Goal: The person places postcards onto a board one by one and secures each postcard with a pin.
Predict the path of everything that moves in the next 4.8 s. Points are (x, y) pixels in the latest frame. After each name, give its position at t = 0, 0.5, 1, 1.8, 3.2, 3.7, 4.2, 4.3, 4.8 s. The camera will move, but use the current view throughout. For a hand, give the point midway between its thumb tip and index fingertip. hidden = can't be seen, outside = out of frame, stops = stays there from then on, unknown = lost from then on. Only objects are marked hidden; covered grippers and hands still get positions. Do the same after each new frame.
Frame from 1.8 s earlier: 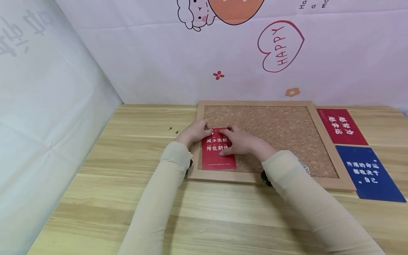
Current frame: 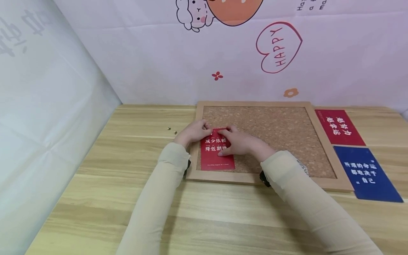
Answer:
left hand: (215, 131) (214, 131) (214, 128) (208, 119) (207, 120) unknown

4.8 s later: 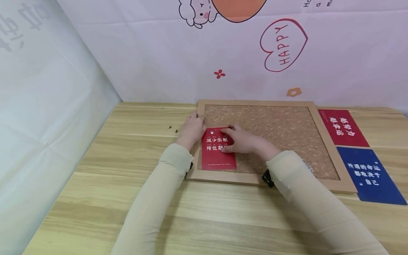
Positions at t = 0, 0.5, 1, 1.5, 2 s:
right hand: (225, 139) (227, 138) (227, 138) (243, 126) (288, 114)

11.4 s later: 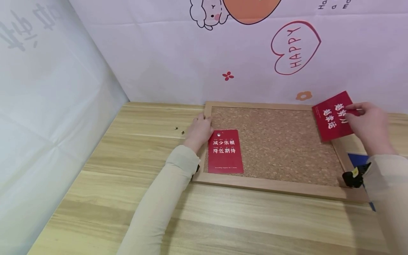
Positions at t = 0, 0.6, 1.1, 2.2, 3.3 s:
red postcard reading 越努力越幸运: (335, 116) (317, 118) (304, 118) (296, 118) (274, 132)
right hand: (353, 110) (332, 112) (315, 113) (306, 113) (283, 127)

